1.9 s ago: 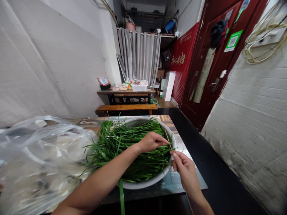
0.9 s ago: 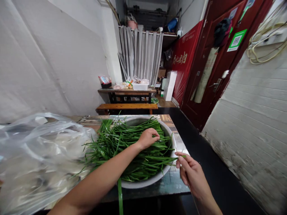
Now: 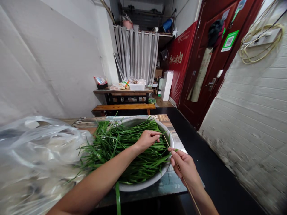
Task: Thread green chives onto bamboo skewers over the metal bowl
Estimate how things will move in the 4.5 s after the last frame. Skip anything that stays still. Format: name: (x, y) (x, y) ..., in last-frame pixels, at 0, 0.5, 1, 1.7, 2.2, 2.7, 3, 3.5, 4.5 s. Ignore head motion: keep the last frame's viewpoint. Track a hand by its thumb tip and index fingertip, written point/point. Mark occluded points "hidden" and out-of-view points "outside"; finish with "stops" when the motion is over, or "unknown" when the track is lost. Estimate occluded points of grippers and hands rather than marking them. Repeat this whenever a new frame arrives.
left hand: (160, 136)/(162, 134) (161, 138)/(163, 136) (163, 143)/(165, 143) (165, 150)/(166, 150) (164, 137)/(164, 137) (163, 137)/(164, 136) (164, 141)/(166, 139) (160, 141)/(160, 143) (163, 137)/(164, 137)
right hand: (173, 151)/(168, 150) (172, 151)/(168, 150) (177, 151)/(173, 147) (177, 155)/(174, 152) (173, 155)/(169, 153) (172, 155)/(169, 153) (173, 154)/(169, 152) (175, 153)/(174, 150) (173, 156)/(171, 154)

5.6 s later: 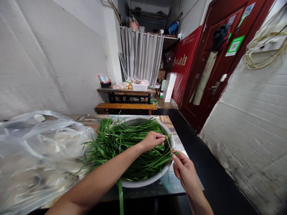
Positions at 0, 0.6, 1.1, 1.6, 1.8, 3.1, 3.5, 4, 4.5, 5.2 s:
left hand: (166, 140)/(167, 145) (157, 142)/(158, 142) (159, 136)/(161, 137) (162, 136)/(165, 135) (163, 136)/(165, 135) (154, 137)/(157, 137) (157, 134)/(158, 133) (159, 130)/(160, 130) (162, 132)/(162, 133) (165, 134)/(165, 134)
right hand: (173, 154)/(171, 153) (175, 155)/(173, 152) (175, 155)/(174, 153) (174, 154)/(172, 152) (174, 154)/(172, 152) (174, 153)/(171, 151) (175, 152)/(171, 150) (173, 150)/(171, 148) stops

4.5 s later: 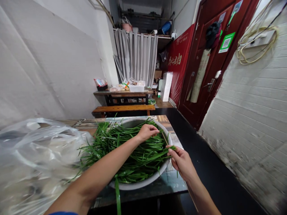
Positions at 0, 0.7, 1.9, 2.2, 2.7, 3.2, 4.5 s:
small bunch of green chives: (158, 155) (158, 155) (161, 148) (161, 148) (164, 144) (157, 151) (157, 155)
left hand: (159, 132)/(159, 133) (161, 134)/(162, 134) (159, 148)/(162, 148) (153, 149)/(157, 146) (160, 161)/(161, 162) (152, 128)/(154, 125) (157, 129)/(158, 128)
right hand: (169, 149)/(167, 148) (169, 149)/(167, 148) (172, 147)/(171, 142) (174, 147)/(174, 142) (176, 142)/(175, 140) (170, 146)/(167, 144) (166, 148)/(163, 147)

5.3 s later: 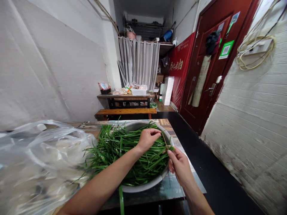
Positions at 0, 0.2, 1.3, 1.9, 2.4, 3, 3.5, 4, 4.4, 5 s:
bamboo skewer: (175, 167) (176, 168) (174, 171) (174, 169) (175, 170) (174, 170) (180, 180) (179, 171) stops
small bunch of green chives: (159, 158) (161, 155) (158, 163) (158, 163) (159, 163) (159, 164) (161, 168) (161, 163) stops
left hand: (161, 134)/(162, 133) (165, 147)/(167, 146) (160, 138)/(161, 139) (160, 137)/(160, 137) (160, 137)/(162, 136) (164, 156)/(168, 155) (158, 143)/(161, 143) (162, 141)/(163, 142) (165, 138)/(167, 138) (164, 139)/(166, 139)
right hand: (168, 150)/(166, 152) (170, 149)/(168, 150) (168, 156)/(165, 155) (168, 155)/(165, 155) (168, 155)/(166, 157) (169, 154)/(167, 150) (175, 163)/(173, 164) (174, 154)/(174, 162) (173, 151)/(174, 161) (172, 152)/(174, 161)

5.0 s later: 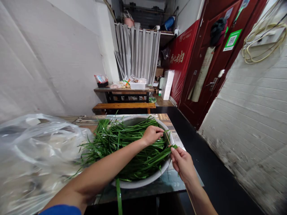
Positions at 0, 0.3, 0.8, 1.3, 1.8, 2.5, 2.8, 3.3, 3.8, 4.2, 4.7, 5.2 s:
left hand: (163, 135)/(165, 134) (163, 134)/(166, 135) (162, 134)/(165, 135) (163, 134)/(166, 134) (165, 136)/(167, 135) (154, 132)/(156, 132) (159, 134)/(159, 134) (162, 125)/(162, 128) (165, 131)/(167, 135) (165, 133)/(167, 138) (168, 149)/(172, 152) (155, 134)/(156, 134)
right hand: (172, 148)/(173, 157) (172, 148)/(174, 157) (171, 149)/(173, 157) (172, 149)/(173, 158) (172, 149)/(173, 157) (172, 149)/(171, 153) (172, 149)/(170, 150) (172, 148)/(169, 148) (173, 148)/(170, 148) (173, 148)/(169, 148) (172, 148)/(170, 144) (172, 153)/(170, 154)

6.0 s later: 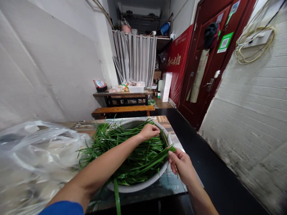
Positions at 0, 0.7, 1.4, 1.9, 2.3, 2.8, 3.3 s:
left hand: (159, 132)/(160, 134) (163, 135)/(164, 133) (163, 139)/(164, 139) (149, 129)/(151, 129) (155, 134)/(156, 133) (147, 130)/(146, 126) (148, 141)/(149, 134)
right hand: (169, 152)/(170, 157) (169, 150)/(170, 156) (169, 150)/(169, 157) (170, 150)/(168, 150) (170, 150)/(170, 155) (170, 150)/(168, 150) (170, 151)/(168, 150)

